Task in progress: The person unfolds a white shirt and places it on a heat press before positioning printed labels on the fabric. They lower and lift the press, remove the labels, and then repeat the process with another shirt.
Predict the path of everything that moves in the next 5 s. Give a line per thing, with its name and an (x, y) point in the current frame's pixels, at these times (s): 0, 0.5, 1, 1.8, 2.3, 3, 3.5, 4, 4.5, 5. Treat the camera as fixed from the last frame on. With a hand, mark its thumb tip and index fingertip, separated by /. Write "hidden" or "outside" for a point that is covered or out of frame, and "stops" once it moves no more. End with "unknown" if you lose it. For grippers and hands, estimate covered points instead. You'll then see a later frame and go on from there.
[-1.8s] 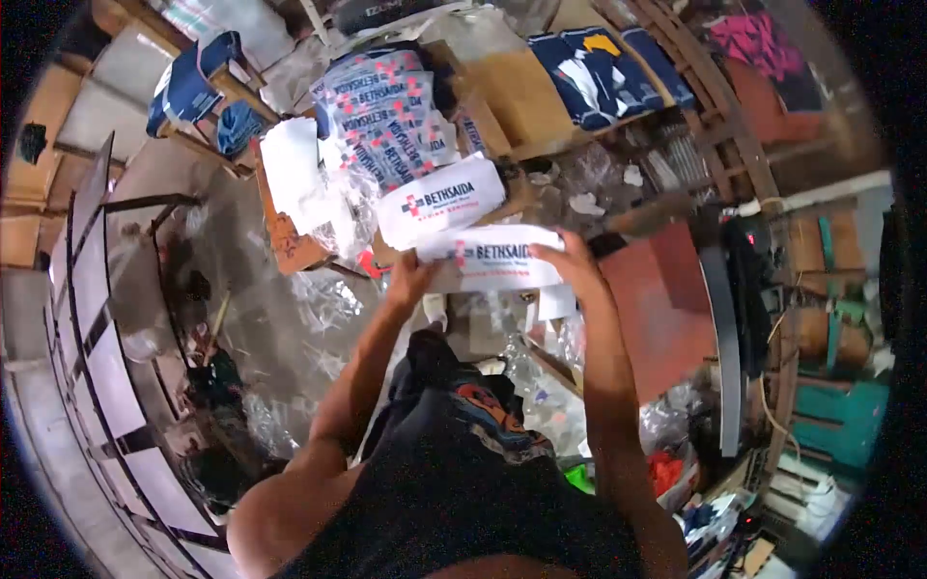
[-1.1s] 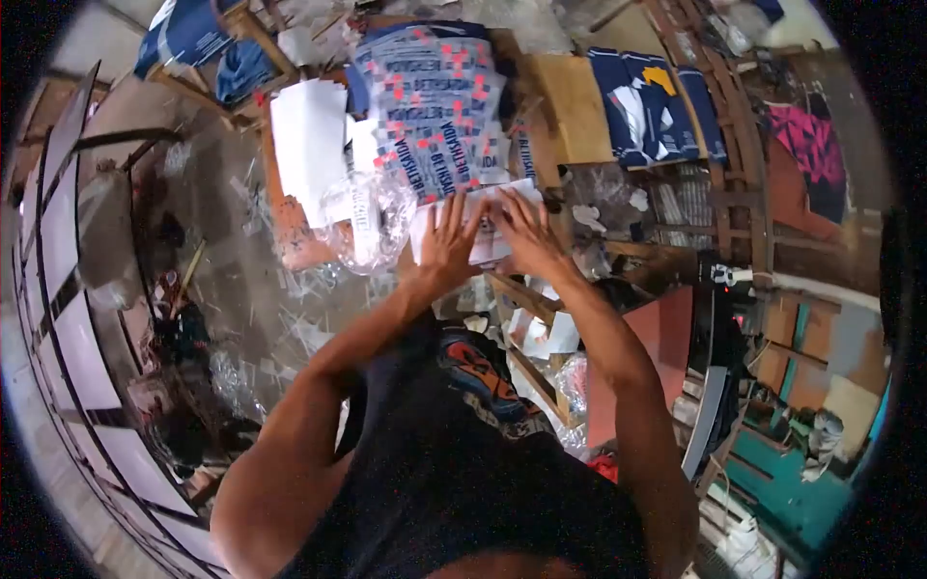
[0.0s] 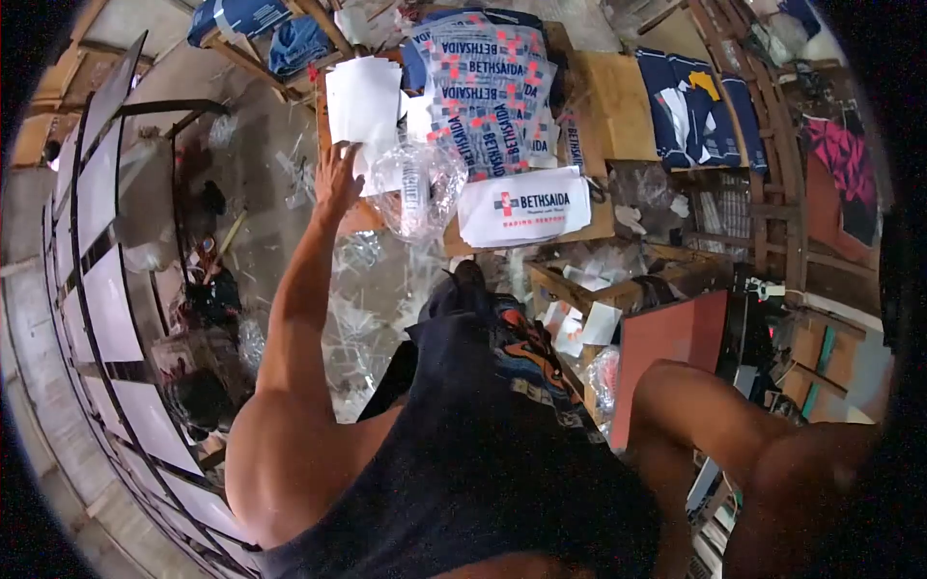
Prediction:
blank white fabric panel: (364, 104) (364, 104) (362, 98) (464, 81) (637, 327) (639, 388) (624, 414) (631, 422) (651, 400) (698, 357)
left hand: (357, 173)/(359, 145) (361, 161)/(369, 140) (352, 132)/(346, 125) (471, 74)/(482, 70) (644, 298)/(645, 290) (658, 357)/(657, 348) (680, 391)/(677, 385) (669, 406)/(670, 395) (670, 369)/(666, 360) (716, 330)/(722, 315)

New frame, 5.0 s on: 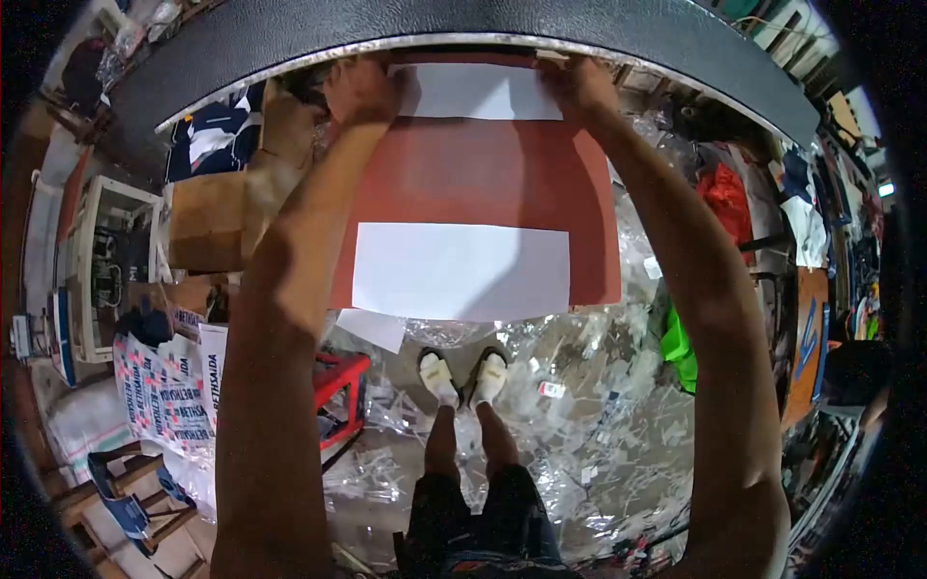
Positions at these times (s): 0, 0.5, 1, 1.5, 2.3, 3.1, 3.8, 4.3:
blank white fabric panel: (461, 271) (461, 271) (461, 271) (461, 271) (464, 272) (481, 156) (472, 145) (472, 143)
left hand: (407, 71)/(382, 63) (442, 116)/(411, 71) (438, 108)/(406, 69) (432, 114)/(400, 74) (413, 231)/(401, 193) (419, 121)/(390, 94) (441, 179)/(422, 133) (442, 179)/(421, 129)
right hand: (533, 72)/(548, 71) (517, 111)/(523, 77) (511, 106)/(523, 74) (513, 106)/(521, 78) (543, 255)/(548, 201) (559, 128)/(573, 95) (523, 184)/(538, 135) (522, 183)/(538, 133)

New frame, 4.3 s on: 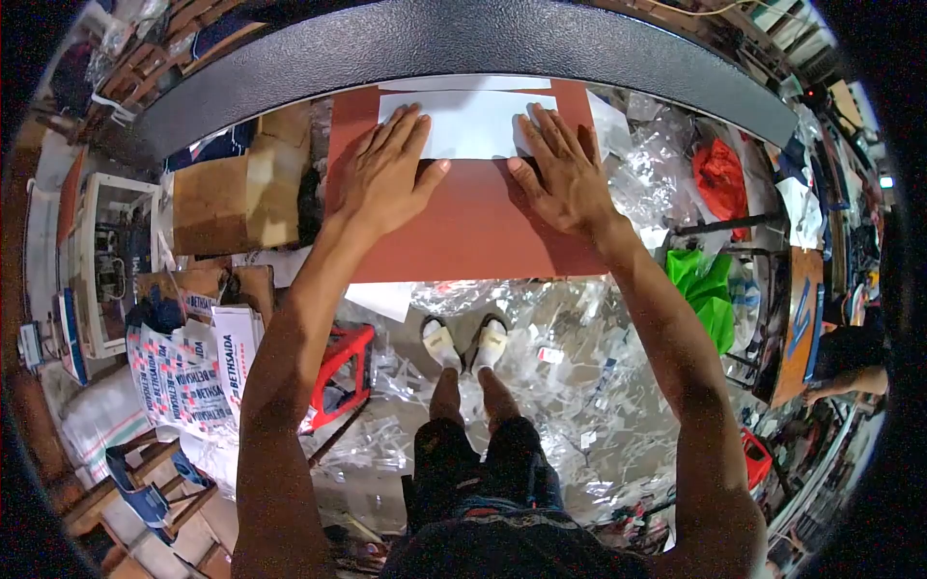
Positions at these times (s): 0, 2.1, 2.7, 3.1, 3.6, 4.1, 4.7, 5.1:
blank white fabric panel: hidden (216, 465) (167, 486) (311, 355) (480, 211) (482, 209) (469, 199) (466, 202)
left hand: (442, 162)/(420, 115) (237, 482)/(251, 483) (158, 504)/(158, 496) (303, 391)/(314, 381) (395, 224)/(384, 218) (458, 240)/(416, 188) (438, 218)/(392, 172) (439, 181)/(405, 131)
right hand: (516, 165)/(531, 117) (502, 375)/(504, 372) (330, 415)/(340, 408) (296, 399)/(307, 390) (575, 226)/(568, 208) (509, 260)/(538, 198) (502, 254)/(527, 190) (498, 184)/(529, 138)

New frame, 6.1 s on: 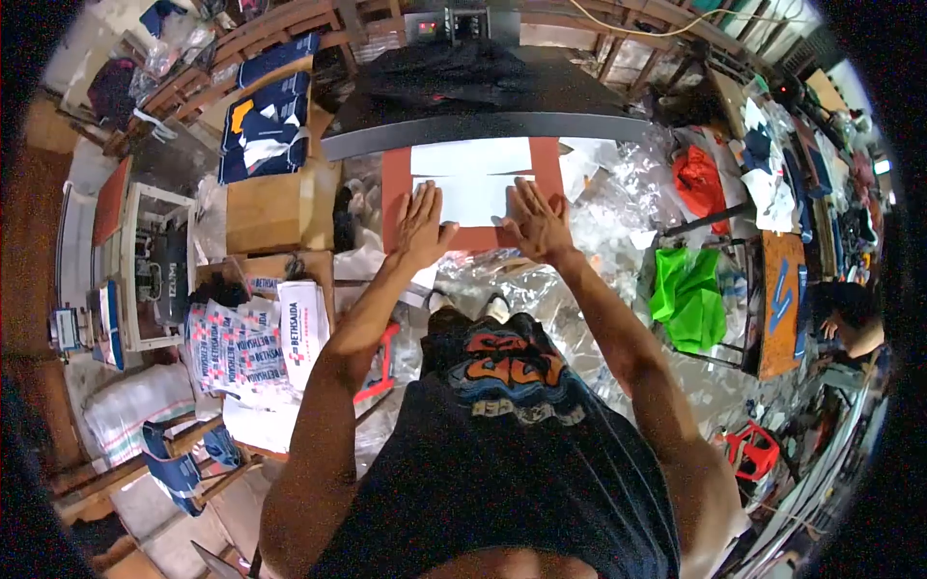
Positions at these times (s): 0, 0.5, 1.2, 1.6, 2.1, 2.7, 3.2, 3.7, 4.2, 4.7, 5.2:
bunch of Bethsaida logo transfer labels: (288, 422) (288, 422) (288, 422) (288, 422) (288, 422) (288, 422) (288, 422) (288, 422) (282, 422) (275, 422) (251, 408)
left hand: (456, 224)/(437, 188) (457, 223)/(435, 187) (454, 222)/(434, 187) (467, 218)/(453, 178) (466, 204)/(444, 174) (391, 312)/(390, 309) (300, 424)/(305, 430) (285, 435)/(292, 437) (288, 439)/(293, 438) (279, 439)/(287, 439) (259, 447)/(262, 450)
right hand: (507, 223)/(516, 187) (508, 221)/(515, 187) (508, 221)/(510, 187) (493, 214)/(503, 175) (482, 215)/(481, 182) (514, 266)/(507, 250) (402, 336)/(396, 324) (282, 422)/(284, 414) (294, 410)/(292, 399) (275, 420)/(276, 409) (251, 398)/(246, 392)

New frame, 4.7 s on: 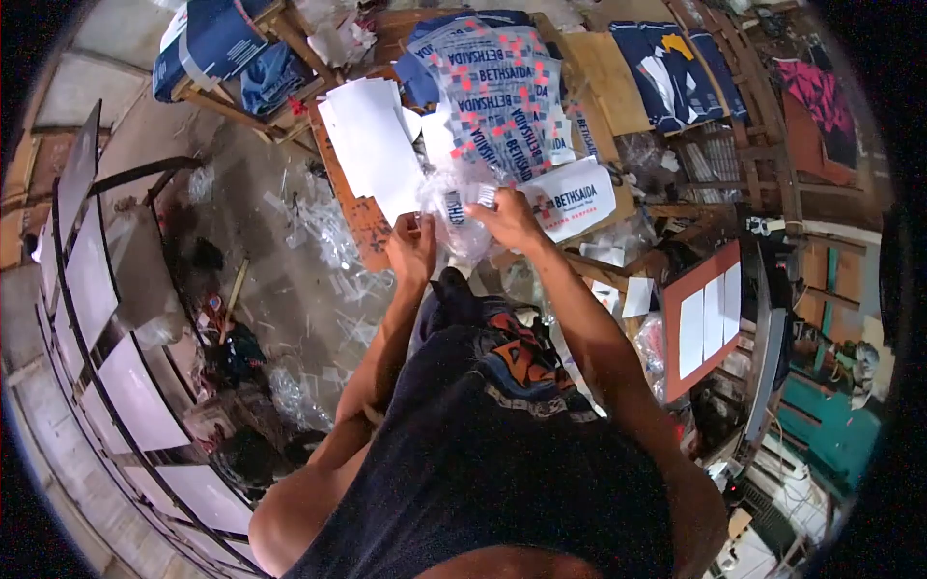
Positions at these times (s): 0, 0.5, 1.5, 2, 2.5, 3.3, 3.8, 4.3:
clear Bethsaida logo transfer label: hidden (527, 184) (644, 321) (710, 393) (707, 360) (700, 353) stops
bunch of Bethsaida logo transfer labels: (458, 206) (494, 182) (633, 274) (637, 256) (642, 274) (646, 276) (630, 275) (624, 271)
left hand: (428, 216)/(420, 219) (423, 200)/(398, 194) (638, 282)/(627, 284) (647, 263)/(639, 265) (655, 283)/(641, 277) (653, 285)/(646, 285) (639, 281)/(635, 284) (636, 279)/(626, 277)
right hand: (466, 207)/(474, 200) (516, 182)/(514, 168) (666, 330)/(664, 312) (709, 395)/(716, 388) (690, 360)/(704, 353) (690, 373)/(697, 359) (687, 360)/(701, 350) (685, 358)/(699, 353)

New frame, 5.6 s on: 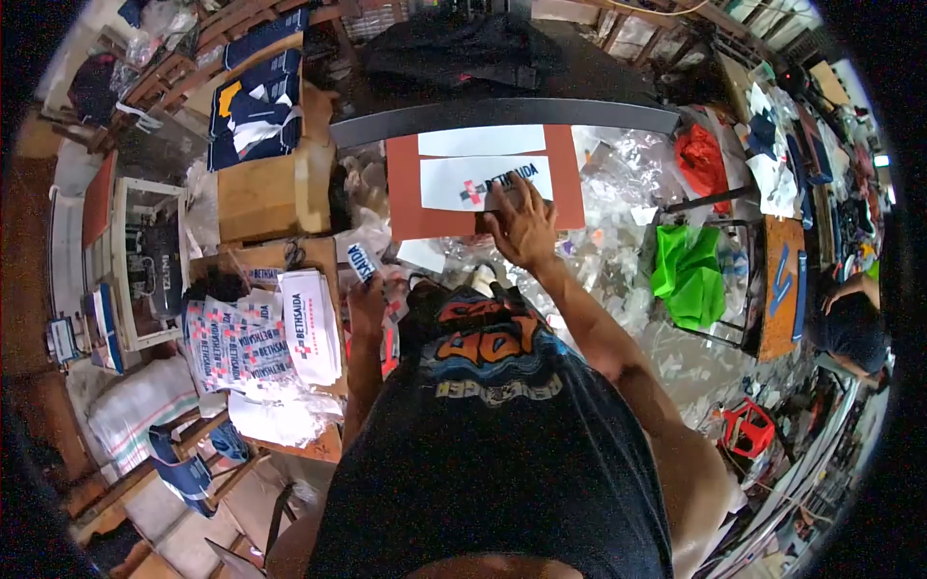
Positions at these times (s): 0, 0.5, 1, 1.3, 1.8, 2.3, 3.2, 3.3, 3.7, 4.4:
clear Bethsaida logo transfer label: (498, 184) (486, 184) (476, 178) (475, 179) (478, 176) (477, 179) (488, 176) stops
right hand: (490, 217)/(498, 182) (485, 218)/(487, 185) (484, 214)/(480, 182) (480, 215)/(479, 184) (491, 223)/(482, 181) (476, 220)/(480, 177) (485, 219)/(490, 184) stops

